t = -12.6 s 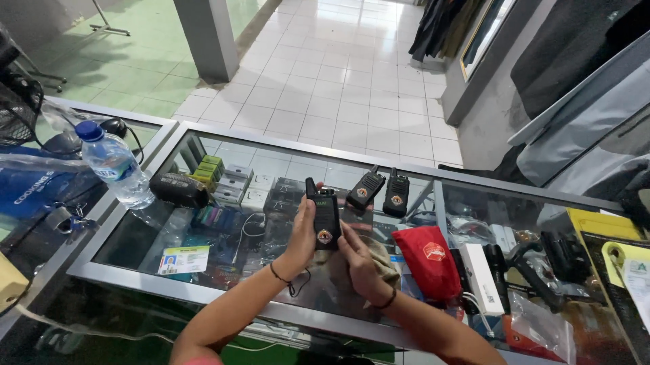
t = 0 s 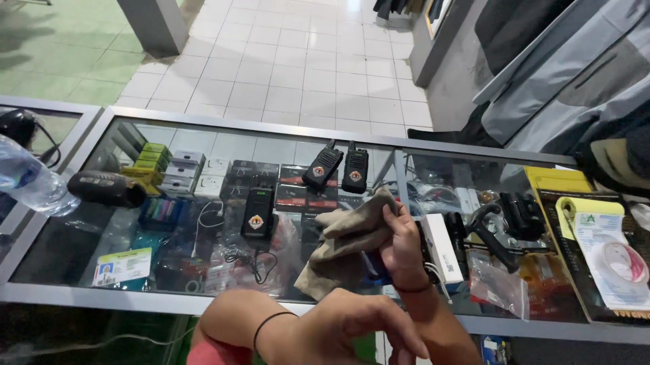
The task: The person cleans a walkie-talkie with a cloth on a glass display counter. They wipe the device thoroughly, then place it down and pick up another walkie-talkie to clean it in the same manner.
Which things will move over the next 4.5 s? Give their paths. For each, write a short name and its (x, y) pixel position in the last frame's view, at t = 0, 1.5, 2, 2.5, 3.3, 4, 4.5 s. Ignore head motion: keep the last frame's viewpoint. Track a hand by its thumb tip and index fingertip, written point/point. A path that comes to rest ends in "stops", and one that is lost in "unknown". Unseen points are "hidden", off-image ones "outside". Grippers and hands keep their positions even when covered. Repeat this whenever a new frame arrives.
beige cleaning cloth: (347, 243) (346, 246) (346, 244) (348, 248) (347, 242) (350, 230) (332, 238)
black walkie-talkie: (322, 167) (322, 167) (322, 167) (322, 167) (327, 163) (317, 178) (319, 198)
right hand: (387, 207)/(387, 202) (382, 205)/(383, 206) (380, 204)/(382, 204) (383, 210)/(382, 204) (383, 203)/(383, 201) (394, 199)/(385, 195) (316, 260)/(315, 228)

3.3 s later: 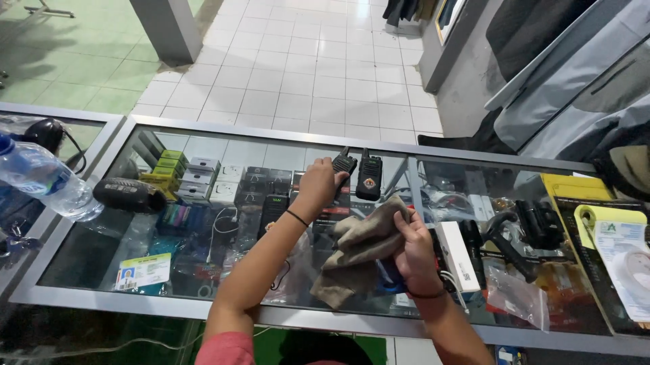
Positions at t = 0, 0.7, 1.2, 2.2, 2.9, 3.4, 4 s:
beige cleaning cloth: (362, 249) (365, 238) (347, 246) (369, 234) (365, 230) (351, 263) (351, 267)
black walkie-talkie: (341, 170) (332, 186) (335, 206) (360, 245) (357, 239) (339, 224) (347, 223)
left hand: (345, 175)/(332, 167) (337, 181)/(342, 190) (324, 215)/(338, 219) (361, 264)/(354, 230) (347, 253)/(351, 224) (335, 244)/(333, 211) (344, 240)/(337, 208)
right hand: (398, 211)/(398, 209) (410, 207)/(400, 202) (331, 267)/(330, 236) (381, 242)/(384, 216) (378, 236)/(371, 227) (358, 243)/(339, 230) (376, 227)/(361, 227)

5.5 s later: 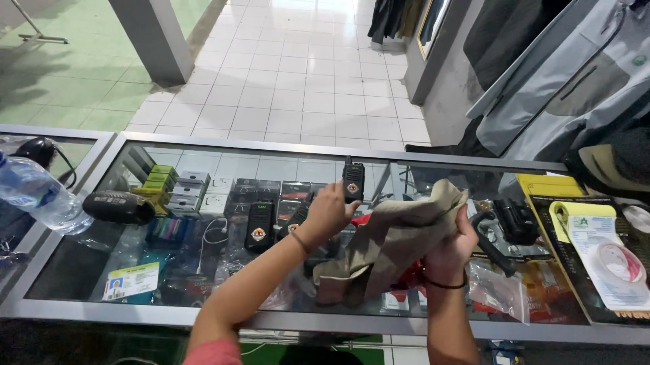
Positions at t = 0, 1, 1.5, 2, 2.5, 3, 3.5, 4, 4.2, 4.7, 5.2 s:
beige cleaning cloth: (391, 241) (358, 251) (359, 253) (354, 261) (351, 254) (343, 268) (354, 257) (342, 261) (358, 256) (361, 261) (363, 264)
black walkie-talkie: (352, 181) (335, 219) (329, 214) (335, 225) (317, 220) (319, 220) (337, 237) (319, 225) (345, 234) (350, 236) (356, 241)
left hand: (358, 206)/(341, 186) (337, 217)/(332, 198) (328, 222)/(339, 206) (331, 232)/(334, 208) (317, 218)/(325, 195) (316, 216)/(326, 200) (340, 230)/(343, 223) (325, 212)/(326, 210) (359, 244)/(348, 223) (364, 256)/(346, 214) (365, 258)/(350, 217)
right hand: (465, 206)/(447, 192) (343, 236)/(347, 208) (338, 252)/(339, 223) (352, 241)/(352, 214) (379, 229)/(367, 220) (350, 238)/(337, 228) (346, 254)/(344, 223) (357, 251)/(346, 239) (368, 241)/(356, 236) (382, 231)/(376, 223) (380, 228)/(374, 223)

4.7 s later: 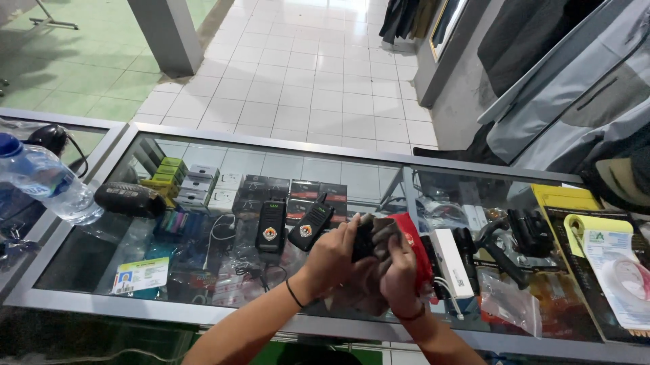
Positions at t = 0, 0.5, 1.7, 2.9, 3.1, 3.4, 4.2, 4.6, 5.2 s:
beige cleaning cloth: (372, 266) (374, 269) (363, 266) (356, 266) (354, 265) (357, 253) stops
black walkie-talkie: (364, 240) (370, 246) (293, 201) (195, 237) (105, 348) outside (257, 269) hidden hidden
left hand: (377, 261)/(359, 218) (379, 263)/(364, 221) (309, 204)/(284, 184) (217, 226)/(185, 212) (123, 333)/(99, 309) outside (265, 281)/(258, 257) (307, 257)/(299, 252) (297, 248)/(293, 244)
right hand: (395, 237)/(388, 228) (393, 233)/(387, 228) (373, 227)/(379, 210) (359, 247)/(357, 226) (354, 258)/(351, 234) (349, 276)/(342, 249) (345, 272)/(340, 252) (342, 266)/(340, 247) (347, 262)/(348, 246)

